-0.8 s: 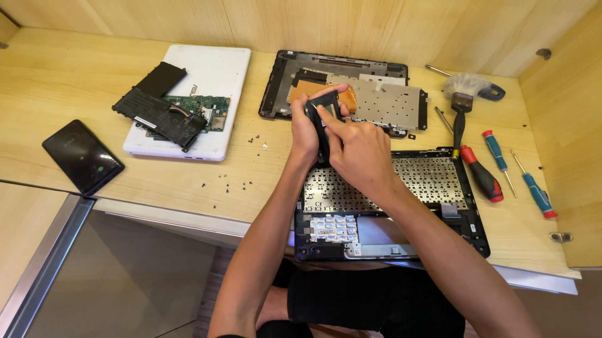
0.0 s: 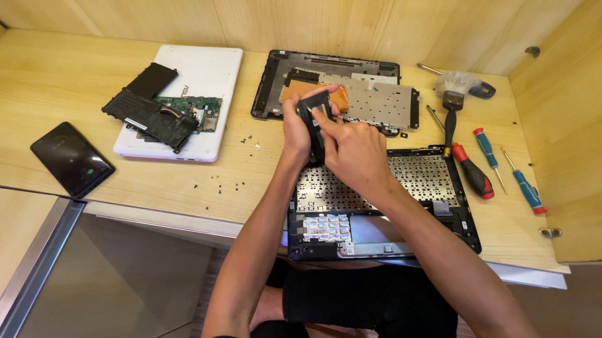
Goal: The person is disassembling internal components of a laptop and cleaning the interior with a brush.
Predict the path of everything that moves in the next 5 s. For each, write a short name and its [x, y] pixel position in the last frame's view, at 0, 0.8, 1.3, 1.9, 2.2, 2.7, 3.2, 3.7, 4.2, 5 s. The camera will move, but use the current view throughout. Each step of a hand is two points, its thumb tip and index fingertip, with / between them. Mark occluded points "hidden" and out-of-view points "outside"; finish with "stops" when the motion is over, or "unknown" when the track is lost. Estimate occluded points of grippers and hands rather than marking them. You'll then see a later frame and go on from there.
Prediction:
left hand: [297, 94]/[337, 84] [305, 93]/[346, 85] [297, 91]/[337, 81] [295, 92]/[334, 80] [294, 92]/[334, 80] [288, 92]/[327, 79] [294, 94]/[334, 83] [295, 92]/[336, 81] [308, 84]/[337, 83] [309, 76]/[315, 79]
right hand: [328, 132]/[312, 111] [327, 123]/[314, 101] [326, 134]/[312, 114] [325, 136]/[309, 112] [324, 134]/[310, 112] [321, 138]/[307, 117] [323, 133]/[308, 109] [329, 132]/[310, 111] [330, 114]/[316, 92] [337, 103]/[328, 103]

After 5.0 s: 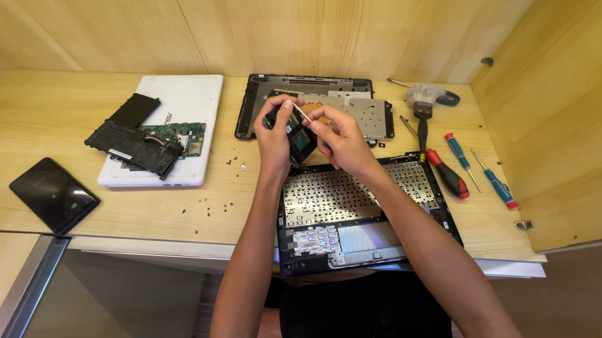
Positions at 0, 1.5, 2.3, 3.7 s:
black touchpad module with green circuit board: [295, 134] [313, 141] [359, 140] [367, 135]
small blue-handled screwdriver: [307, 118] [361, 145] [366, 135] [408, 136]
left hand: [286, 100]/[292, 102] [309, 107]/[310, 103] unknown
right hand: [314, 123]/[306, 123] [354, 151]/[356, 151] [376, 139]/[368, 128] [385, 130]/[387, 122]

